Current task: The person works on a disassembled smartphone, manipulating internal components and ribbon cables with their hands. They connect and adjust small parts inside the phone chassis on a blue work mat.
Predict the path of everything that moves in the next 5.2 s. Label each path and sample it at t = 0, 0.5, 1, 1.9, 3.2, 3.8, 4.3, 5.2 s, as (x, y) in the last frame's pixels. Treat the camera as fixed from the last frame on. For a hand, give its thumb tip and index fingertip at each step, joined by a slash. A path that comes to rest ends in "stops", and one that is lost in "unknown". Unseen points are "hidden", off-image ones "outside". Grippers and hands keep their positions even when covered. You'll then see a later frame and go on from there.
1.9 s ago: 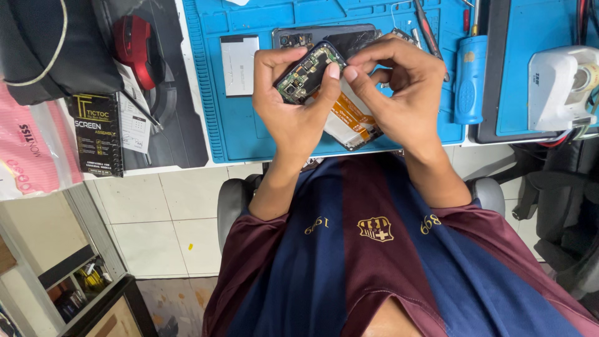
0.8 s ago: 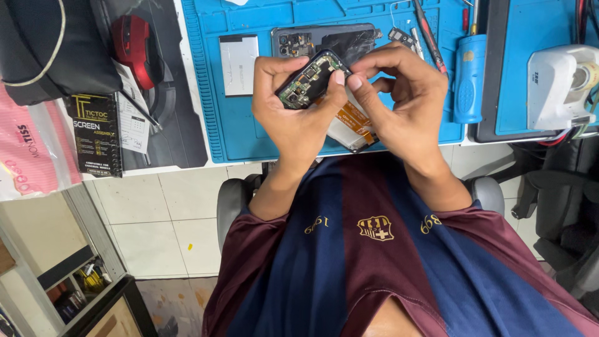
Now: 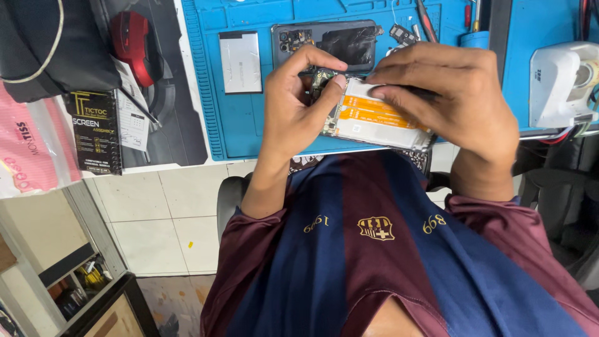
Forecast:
open phone chassis with orange ribbon cables: (372, 111) (385, 114) (391, 112) (399, 111) (407, 105) (411, 102) (409, 97) (409, 104)
left hand: (344, 77)/(341, 67) (347, 86)/(359, 77) (354, 83)/(359, 78) (357, 83)/(373, 72) (359, 87)/(376, 85) (361, 88)/(376, 87) (357, 86)/(372, 83) (363, 93)/(371, 91)
right hand: (381, 90)/(379, 73) (392, 84)/(391, 73) (397, 76)/(392, 72) (414, 80)/(403, 72) (424, 68)/(411, 61) (426, 59)/(411, 51) (424, 50)/(414, 49) (430, 60)/(422, 50)

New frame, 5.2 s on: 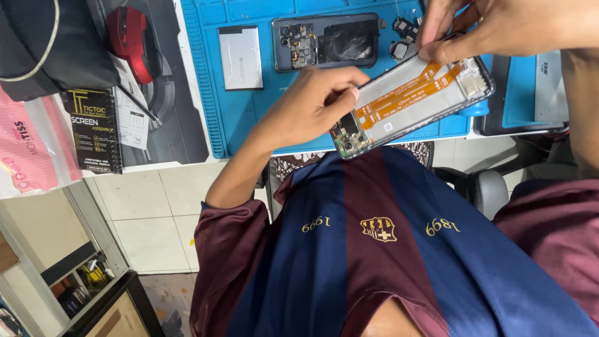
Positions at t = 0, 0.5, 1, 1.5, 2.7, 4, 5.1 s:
open phone chassis with orange ribbon cables: (410, 100) (412, 113) (412, 131) (405, 144) (407, 148) (385, 126) (347, 98)
left hand: (362, 91)/(371, 88) (368, 103)/(356, 105) (369, 113)/(358, 117) (355, 110)/(383, 110) (359, 129)/(371, 122) (388, 99)/(367, 101) (336, 67)/(332, 71)
right hand: (432, 55)/(424, 44) (436, 65)/(426, 56) (417, 113)/(410, 92) (418, 120)/(409, 108) (414, 130)/(416, 111) (417, 86)/(414, 71) (453, 24)/(457, 13)

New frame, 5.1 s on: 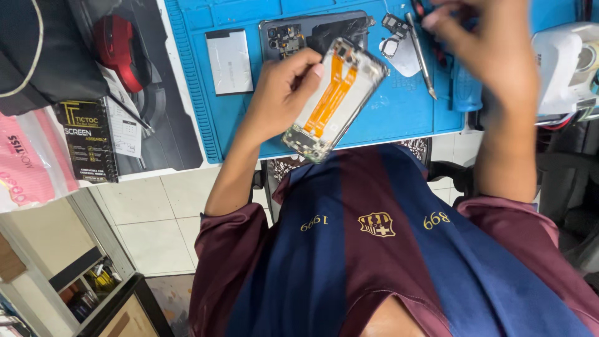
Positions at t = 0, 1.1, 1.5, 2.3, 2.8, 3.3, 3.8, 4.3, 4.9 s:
open phone chassis with orange ribbon cables: (334, 100) (343, 80) (351, 82) (354, 83) (366, 95) (366, 115) stops
black speaker module with bracket and wire: (393, 35) (403, 33) (420, 21) (394, 71) (397, 65) (374, 85) (380, 89) (382, 90) (388, 89)
left hand: (322, 69)/(319, 73) (317, 50)/(329, 52) (323, 56)/(337, 55) (324, 63)/(334, 53) (336, 83)/(339, 56) (346, 85)/(351, 60) (352, 95)/(348, 102) (354, 98)/(347, 105) (358, 101)/(350, 106)
right hand: (439, 20)/(443, 9) (413, 35)/(419, 27) (425, 24)/(438, 16) (395, 68)/(397, 72) (403, 68)/(408, 72) (390, 85)/(392, 81) (381, 104)/(387, 64) (411, 105)/(407, 60) (422, 85)/(434, 49)

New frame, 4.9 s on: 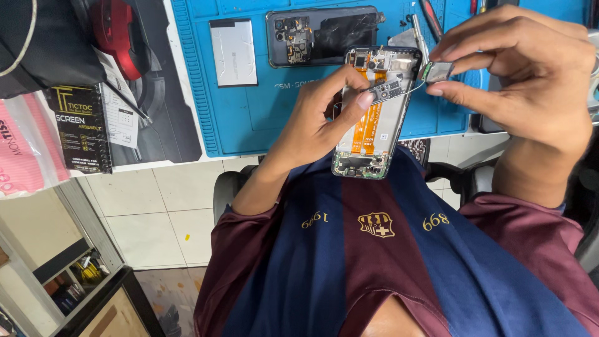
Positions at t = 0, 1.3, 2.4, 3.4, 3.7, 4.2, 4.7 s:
right hand: (438, 82)/(454, 44) (428, 94)/(421, 59) (441, 83)/(437, 71) (423, 83)/(431, 59) (427, 85)/(433, 51) (426, 96)/(423, 67) (427, 95)/(426, 64)

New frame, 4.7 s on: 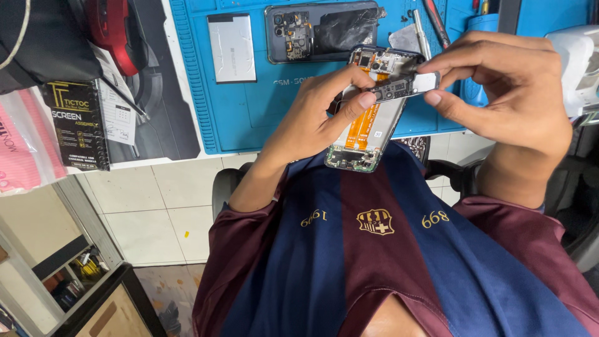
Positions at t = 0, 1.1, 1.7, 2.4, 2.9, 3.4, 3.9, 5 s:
open phone chassis with orange ribbon cables: (372, 110) (371, 110) (370, 107) (370, 108) (370, 111) (369, 112) (356, 103) (341, 100)
black speaker module with bracket and wire: (405, 87) (403, 88) (404, 89) (402, 94) (413, 83) (416, 69) (393, 74) (376, 108)
left hand: (374, 98)/(368, 91) (375, 96)/(365, 95) (377, 97)/(368, 92) (382, 103)/(371, 98) (369, 95)/(360, 91) (362, 81)/(355, 46) (345, 67)/(345, 33) (342, 67)/(341, 49)
right hand: (430, 92)/(429, 60) (433, 88)/(420, 69) (427, 83)/(426, 73) (414, 89)/(411, 75) (433, 72)/(436, 57) (438, 58)/(446, 46) (411, 68)/(415, 60) (397, 71)/(403, 62)

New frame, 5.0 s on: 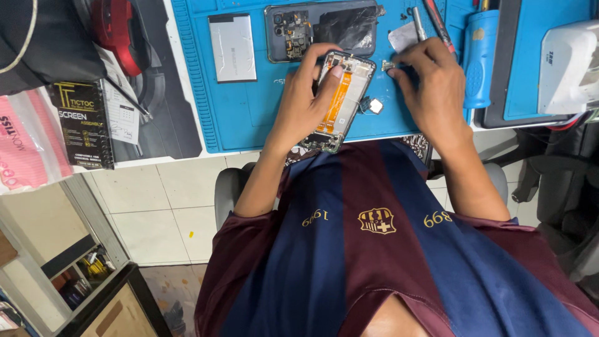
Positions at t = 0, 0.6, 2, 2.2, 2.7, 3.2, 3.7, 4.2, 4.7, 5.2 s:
small green circuit board: (387, 66) (395, 55) (365, 68) (362, 68) (362, 67) (360, 66) (361, 67) (359, 67) (364, 70) (367, 71)
left hand: (338, 68)/(336, 50) (351, 56)/(359, 41) (349, 58)/(345, 56) (347, 59)/(342, 57) (348, 59)/(343, 57) (348, 59)/(343, 57) (350, 59)/(346, 56) (349, 59)/(345, 56) (360, 65)/(350, 44) (359, 68)/(357, 62)
right hand: (393, 71)/(398, 62) (402, 57)/(405, 50) (372, 69)/(377, 60) (372, 71)/(374, 61) (369, 79)/(371, 62) (369, 77)/(371, 62) (369, 78)/(374, 64) (369, 79)/(370, 66) (367, 83)/(372, 71) (372, 78)/(377, 63)

